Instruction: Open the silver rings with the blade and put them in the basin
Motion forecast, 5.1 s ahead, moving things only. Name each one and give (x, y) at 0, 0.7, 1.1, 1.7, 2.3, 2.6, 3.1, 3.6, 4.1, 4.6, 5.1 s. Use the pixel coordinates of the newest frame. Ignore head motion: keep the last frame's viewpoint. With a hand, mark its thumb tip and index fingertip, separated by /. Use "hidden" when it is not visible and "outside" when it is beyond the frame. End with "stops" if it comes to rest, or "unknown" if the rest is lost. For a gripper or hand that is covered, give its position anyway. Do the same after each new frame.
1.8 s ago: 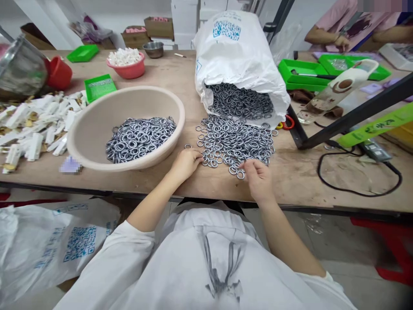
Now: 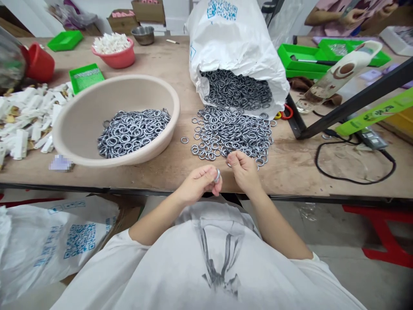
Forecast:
small blade with cream handle: (230, 157) (220, 158) (216, 158) (212, 162) (226, 161) (227, 166) (230, 173) (234, 169) (247, 159) (229, 161) (235, 154)
bunch of silver rings: (217, 177) (198, 167) hidden hidden (216, 168) (215, 166) (217, 172) (225, 168) (229, 165) (222, 162) (218, 170)
left hand: (219, 172)/(215, 184) (204, 156)/(202, 162) (206, 157)/(205, 157) (201, 160)/(199, 161) (219, 159)/(218, 167) (219, 162)/(215, 170) (221, 168)/(220, 176) (232, 165)/(227, 174) (237, 152)/(232, 166) (229, 145)/(223, 160) (227, 163)/(221, 177)
right hand: (226, 154)/(225, 164) (218, 160)/(219, 158) (218, 160)/(219, 157) (214, 164)/(217, 163) (218, 158)/(217, 166) (218, 165)/(217, 166) (221, 176)/(214, 166) (223, 172)/(221, 162) (230, 159)/(228, 151) (226, 165)/(229, 172) (227, 156)/(228, 161)

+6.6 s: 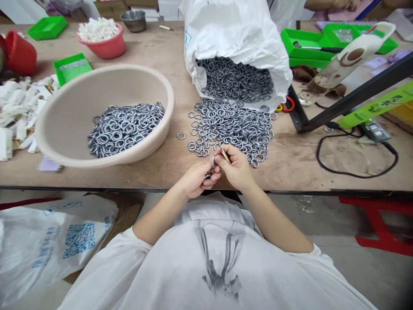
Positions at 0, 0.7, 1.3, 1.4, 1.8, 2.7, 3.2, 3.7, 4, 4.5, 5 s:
small blade with cream handle: (225, 154) (214, 165) (194, 140) (183, 138) (181, 142) (220, 162) (213, 169) (214, 148) (204, 150) (216, 157) (219, 159)
bunch of silver rings: (210, 170) (207, 166) (188, 173) (182, 175) (179, 172) (205, 166) (204, 170) (200, 177) (180, 171) (194, 164) (192, 166)
silver ring: (181, 136) (181, 136) (181, 136) (183, 137) (189, 143) (208, 160) hidden hidden hidden hidden hidden
left hand: (219, 156)/(217, 170) (212, 152)/(207, 168) (195, 163)/(197, 162) (187, 164)/(190, 159) (184, 158)/(185, 161) (207, 156)/(206, 169) (206, 156)/(206, 170) (204, 164)/(204, 177) (183, 157)/(187, 158) (202, 156)/(202, 161) (202, 158)/(203, 164)
right hand: (214, 157)/(214, 156) (212, 168)/(218, 174) (191, 145)/(195, 142) (184, 142)/(187, 140) (185, 142)/(188, 140) (206, 165)/(207, 157) (208, 174)/(214, 180) (205, 153)/(209, 154) (203, 150)/(204, 153) (202, 155)/(207, 166) (205, 158)/(208, 161)

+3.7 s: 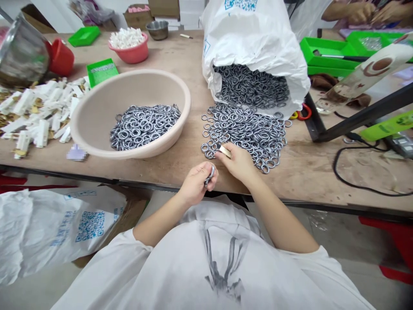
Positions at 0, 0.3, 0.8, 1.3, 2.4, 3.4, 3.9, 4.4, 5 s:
small blade with cream handle: (224, 151) (214, 151) (226, 158) (229, 160) (223, 152) (221, 157) (217, 169) (225, 148) (222, 155)
bunch of silver rings: (209, 176) (190, 169) (204, 164) (202, 165) (210, 174) (205, 175) (208, 173) (212, 184) (196, 171)
silver ring: hidden hidden (196, 156) (196, 156) (196, 156) (210, 161) (212, 164) hidden hidden
left hand: (214, 164)/(213, 176) (194, 156)/(198, 157) (213, 156)/(212, 162) (213, 158)/(213, 164) (212, 161)/(210, 175) (214, 160)/(212, 172) (215, 161)/(210, 171) (216, 169)/(211, 181) (202, 161)/(205, 161)
right hand: (215, 154)/(218, 156) (213, 152)/(214, 154) (213, 155)/(217, 167) (215, 159)/(217, 162) (218, 155)/(223, 166) (209, 163)/(210, 161) (213, 172)/(219, 180) (217, 153)/(221, 163) (221, 158)/(223, 156)

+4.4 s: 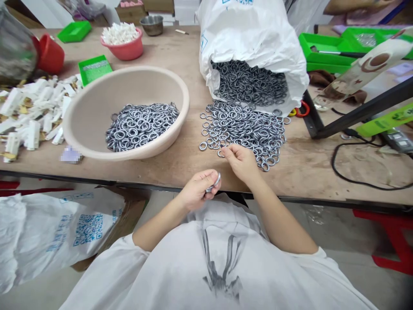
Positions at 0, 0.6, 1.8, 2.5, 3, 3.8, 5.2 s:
small blade with cream handle: (226, 147) (222, 153) (224, 153) (221, 165) (204, 145) (233, 154) (215, 146)
bunch of silver rings: (214, 183) (197, 171) (215, 172) (211, 173) hidden hidden hidden
bunch of silver rings: hidden hidden hidden hidden hidden (218, 157) (203, 163)
left hand: (218, 169)/(212, 180) (203, 161)/(206, 160) (221, 159)/(217, 172) (219, 159)/(212, 169) (156, 114)/(155, 102) (219, 151)/(216, 163) (205, 158)/(205, 169)
right hand: (218, 152)/(222, 162) (221, 157)/(223, 155) (222, 154)/(218, 162) (218, 169)/(222, 178) (202, 151)/(203, 147) (221, 152)/(224, 155) (202, 153)/(205, 148)

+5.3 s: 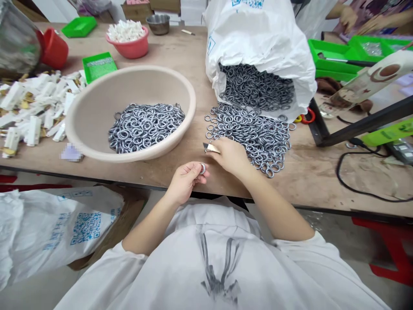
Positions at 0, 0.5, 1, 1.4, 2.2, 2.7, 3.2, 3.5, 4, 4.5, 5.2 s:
small blade with cream handle: (211, 148) (221, 153) (233, 163) (225, 169) (213, 149) (231, 156) (230, 164) (226, 170) (217, 150) (232, 166) (226, 173)
bunch of silver rings: (202, 169) (204, 162) (218, 174) (218, 170) (204, 177) (216, 177) (218, 171) (220, 171) (202, 175) (218, 173) (218, 175)
left hand: (204, 163)/(206, 168) (208, 157)/(208, 161) (228, 161)/(218, 178) (223, 155)/(213, 176) (210, 170)/(214, 166) (222, 159)/(225, 176) (225, 158)/(219, 171) (228, 161)/(219, 173) (211, 163)/(214, 161) (224, 160)/(219, 168) (226, 162)/(219, 173)
right hand: (207, 153)/(209, 152) (211, 154)/(215, 162) (220, 164)/(225, 165) (223, 172)/(232, 182) (214, 151)/(216, 151) (223, 159)/(225, 167) (227, 164)/(226, 171) (223, 172)/(232, 182) (216, 156)/(220, 154) (220, 165)/(223, 171) (222, 176)/(231, 186)

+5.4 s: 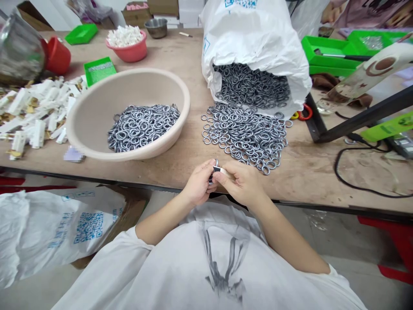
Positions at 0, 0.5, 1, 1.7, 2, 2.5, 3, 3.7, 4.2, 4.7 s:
small blade with cream handle: (220, 170) (233, 148) (232, 148) (226, 163) (223, 169) (224, 165) (220, 145) (227, 159) (225, 164) (216, 170)
bunch of silver rings: (212, 173) (211, 179) (197, 171) (212, 171) (210, 168) (214, 174) (197, 172) (210, 167) (213, 171) (210, 171)
left hand: (220, 160)/(216, 170) (219, 165)/(214, 178) (203, 155)/(205, 162) (220, 159)/(216, 168) (216, 156)/(212, 167) (221, 164)/(215, 175) (204, 161)/(198, 171) (216, 153)/(216, 161) (219, 157)/(217, 169) (217, 156)/(212, 169)
right hand: (215, 173)/(227, 182) (225, 150)/(230, 158) (220, 148)/(222, 154) (215, 164)/(215, 158) (216, 170)/(225, 176) (220, 166)/(232, 176) (212, 149)/(216, 147) (217, 158)/(218, 163) (212, 169)/(214, 157) (215, 171)/(219, 175)

